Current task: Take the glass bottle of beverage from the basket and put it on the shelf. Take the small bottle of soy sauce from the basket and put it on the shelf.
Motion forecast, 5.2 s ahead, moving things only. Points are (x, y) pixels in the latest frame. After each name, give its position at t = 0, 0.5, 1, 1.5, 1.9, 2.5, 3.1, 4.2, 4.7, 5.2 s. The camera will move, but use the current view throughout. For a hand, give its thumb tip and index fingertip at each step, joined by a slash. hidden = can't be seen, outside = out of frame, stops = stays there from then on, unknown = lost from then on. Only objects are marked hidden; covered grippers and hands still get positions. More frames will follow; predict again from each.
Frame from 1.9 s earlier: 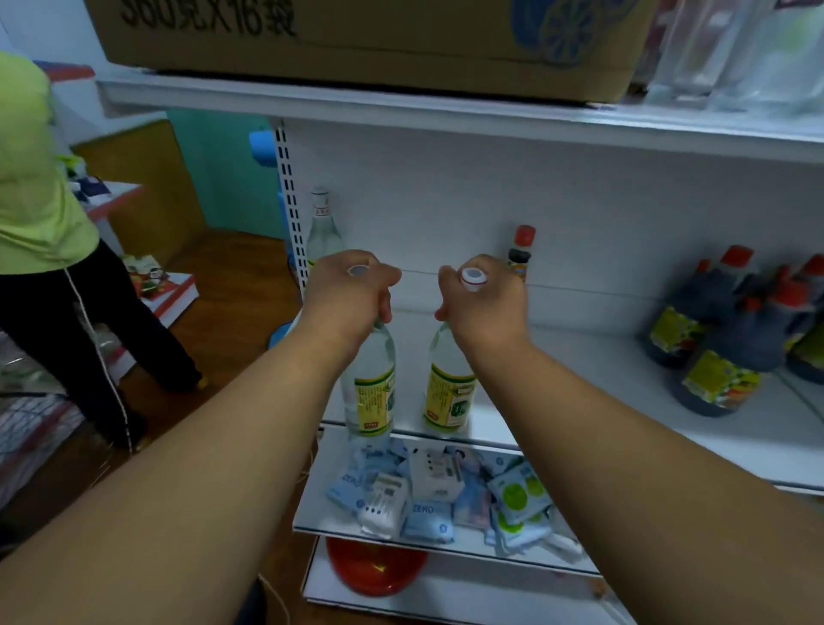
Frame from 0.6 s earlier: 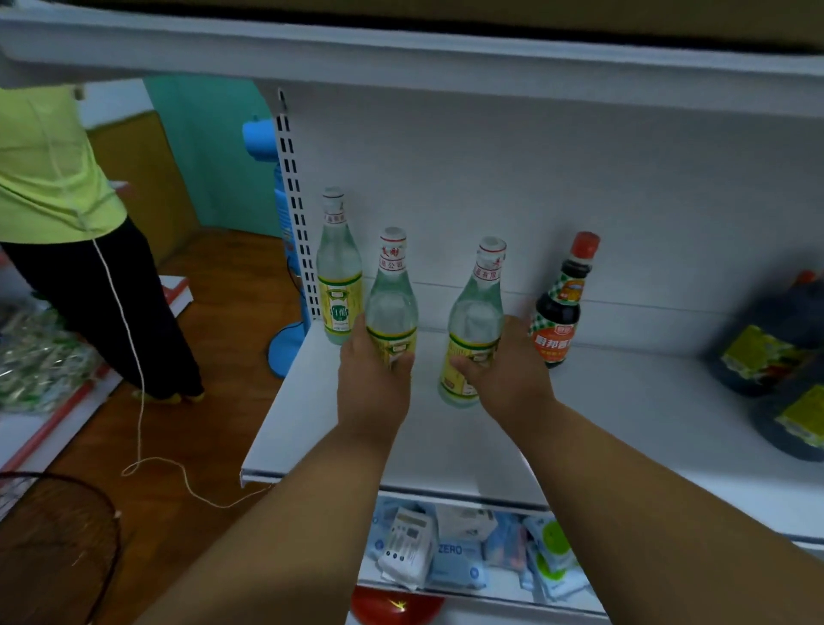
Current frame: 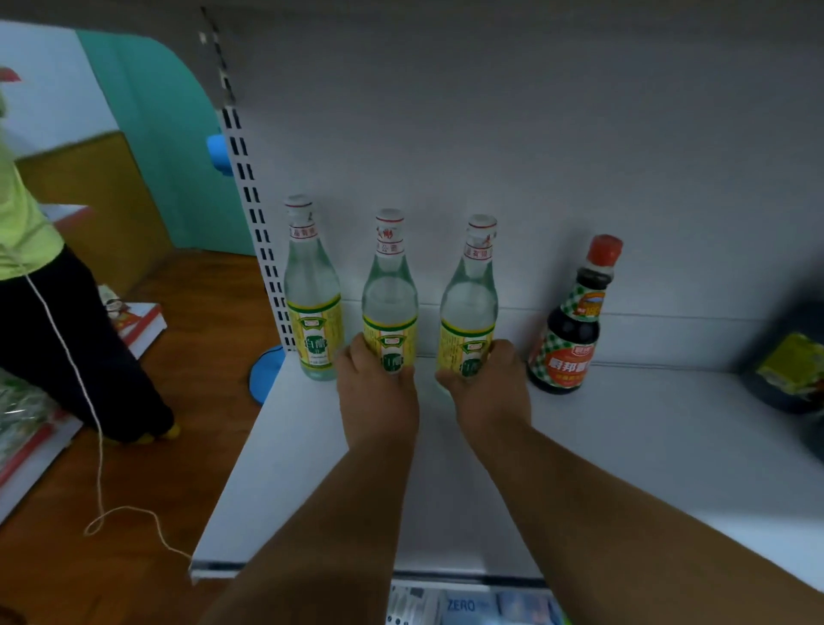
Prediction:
clear glass bottle with yellow label: (469, 309) (471, 301) (469, 297) (451, 318) (451, 318) hidden hidden hidden hidden hidden
left hand: (408, 369)/(367, 338) (408, 360)/(369, 326) (411, 375)/(363, 336) (538, 604)/(487, 529) outside outside outside outside outside outside
right hand: (440, 372)/(479, 355) (450, 357)/(482, 340) (455, 368)/(494, 350) (555, 564)/(576, 486) outside outside outside outside outside outside

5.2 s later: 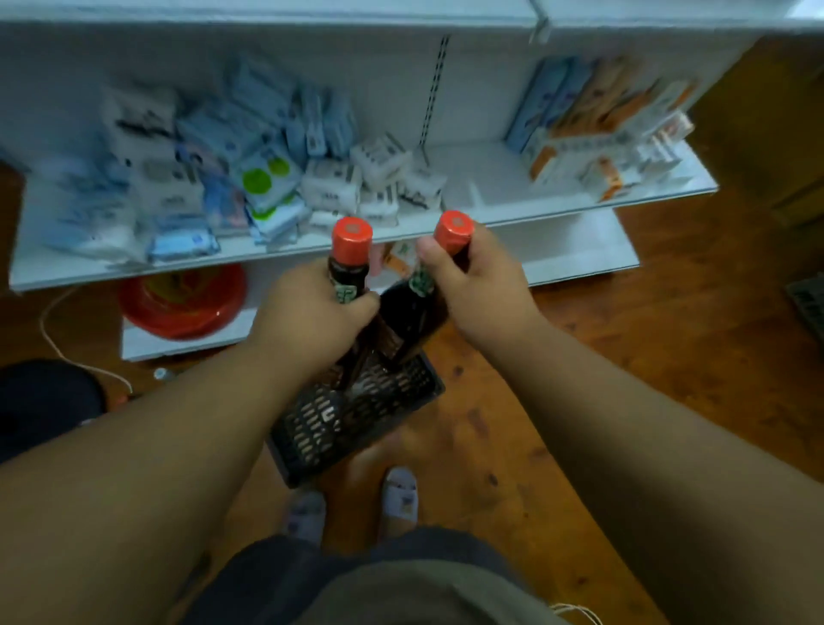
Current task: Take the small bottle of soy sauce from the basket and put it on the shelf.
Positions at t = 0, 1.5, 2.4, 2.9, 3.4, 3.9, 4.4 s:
small red-capped soy sauce bottle: (345, 316) outside outside outside outside outside outside
small red-capped soy sauce bottle: (417, 299) outside outside outside outside outside outside
left hand: (374, 291)/(362, 291) outside outside outside outside outside outside
right hand: (420, 235)/(430, 251) outside outside outside outside outside outside

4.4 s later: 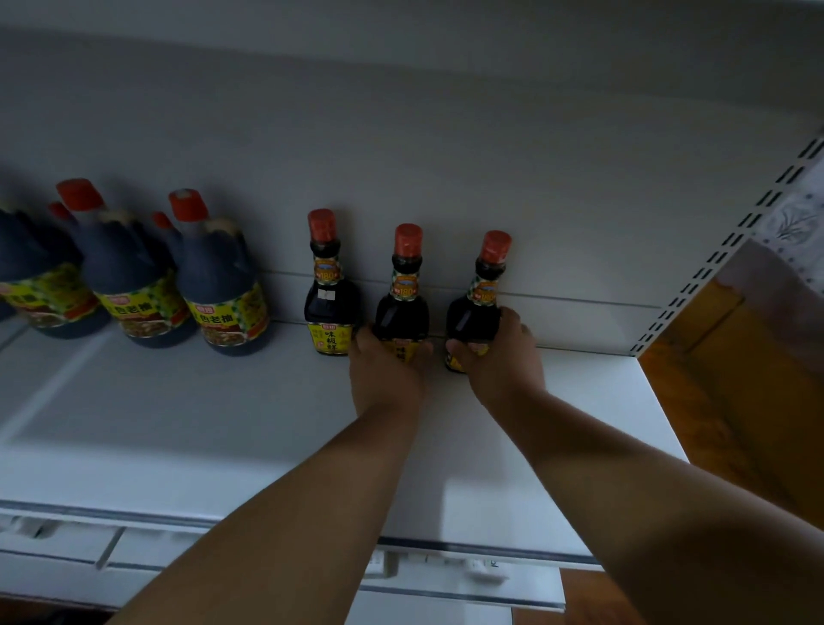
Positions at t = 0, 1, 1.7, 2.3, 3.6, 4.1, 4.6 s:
left hand: (428, 339)/(371, 320) (405, 370)/(373, 341) outside outside outside outside outside
right hand: (454, 340)/(489, 314) (453, 374)/(488, 357) (242, 605)/(276, 516) outside outside outside outside

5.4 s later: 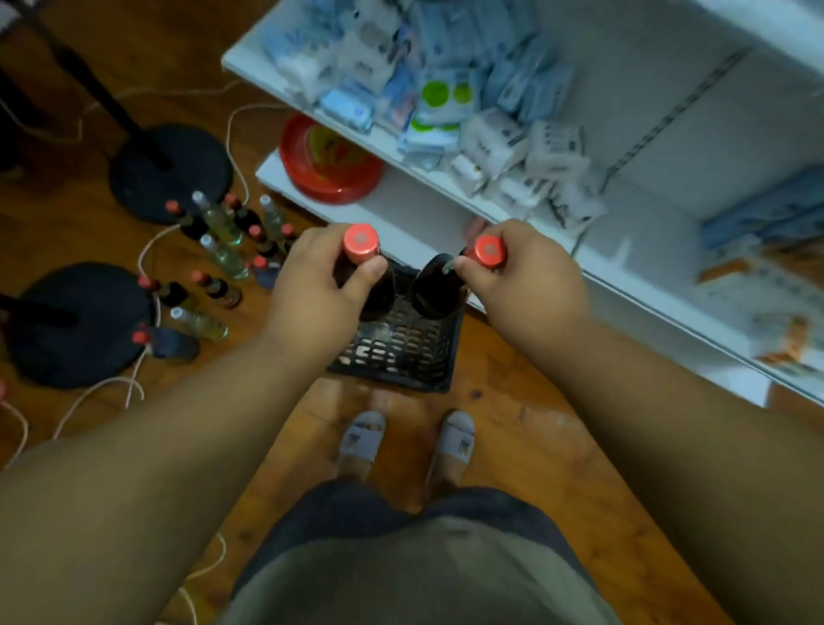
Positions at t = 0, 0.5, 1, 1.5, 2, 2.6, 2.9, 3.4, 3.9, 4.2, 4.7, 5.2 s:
small red-capped soy sauce bottle: (368, 277) outside hidden outside outside outside outside outside outside outside outside outside
small red-capped soy sauce bottle: (452, 277) outside outside outside outside outside outside outside outside outside outside outside
left hand: (376, 254)/(370, 234) outside unknown
right hand: (456, 253)/(479, 253) outside unknown

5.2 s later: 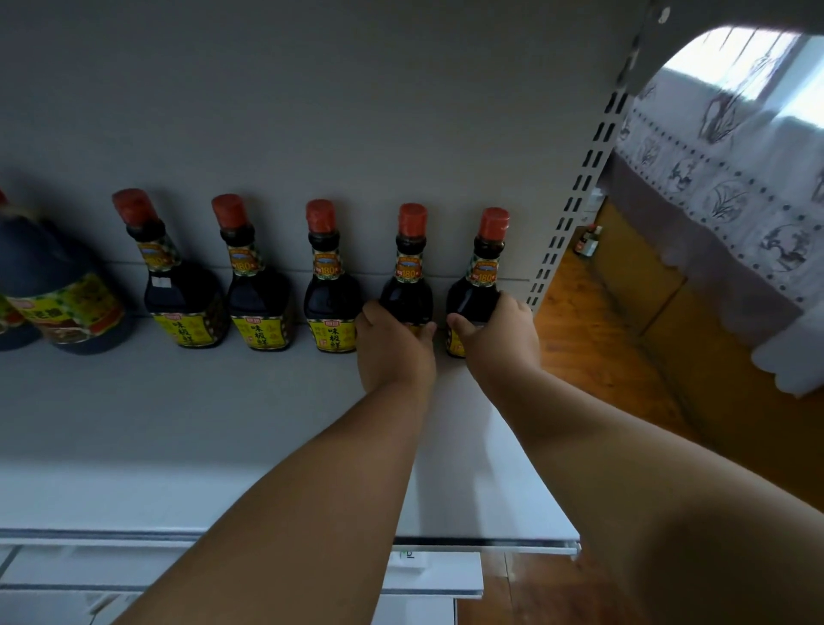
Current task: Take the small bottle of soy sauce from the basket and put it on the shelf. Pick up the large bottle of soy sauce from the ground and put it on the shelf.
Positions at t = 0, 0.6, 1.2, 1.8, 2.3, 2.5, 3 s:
left hand: (431, 321)/(377, 305) (433, 322)/(376, 304) (396, 393)/(360, 362) outside unknown
right hand: (452, 311)/(489, 303) (455, 313)/(494, 302) (421, 379)/(459, 343) outside unknown

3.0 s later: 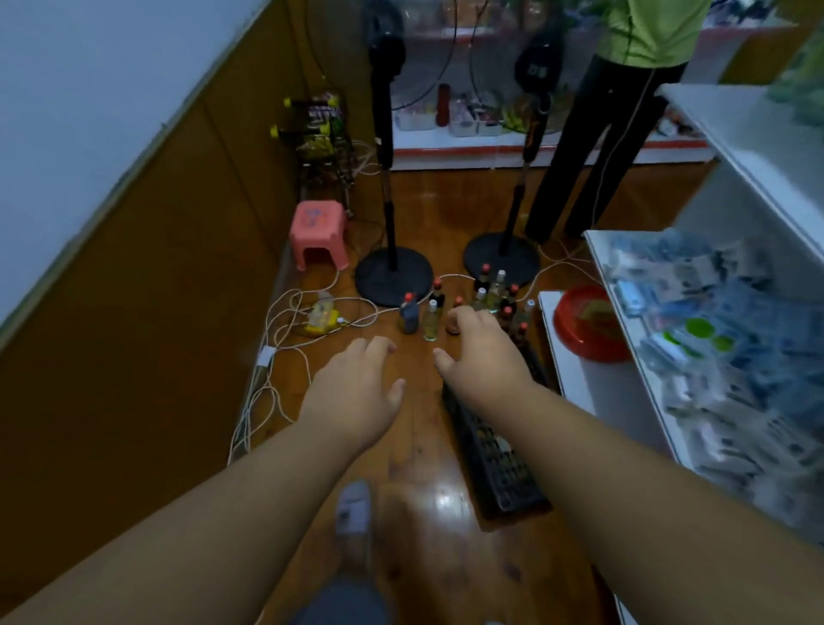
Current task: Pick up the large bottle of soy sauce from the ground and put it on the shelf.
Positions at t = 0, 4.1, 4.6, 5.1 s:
large soy sauce jug with handle: (408, 314) (464, 249) (482, 170) (604, 231)
large soy sauce jug with handle: hidden (484, 261) (508, 185) (661, 274)
left hand: (406, 375)/(396, 339) (468, 242)/(464, 241) (501, 140)/(483, 154) (681, 147)/(632, 182)
right hand: (435, 346)/(448, 315) (494, 258)/(489, 266) (544, 165)/(522, 193) outside/(754, 280)

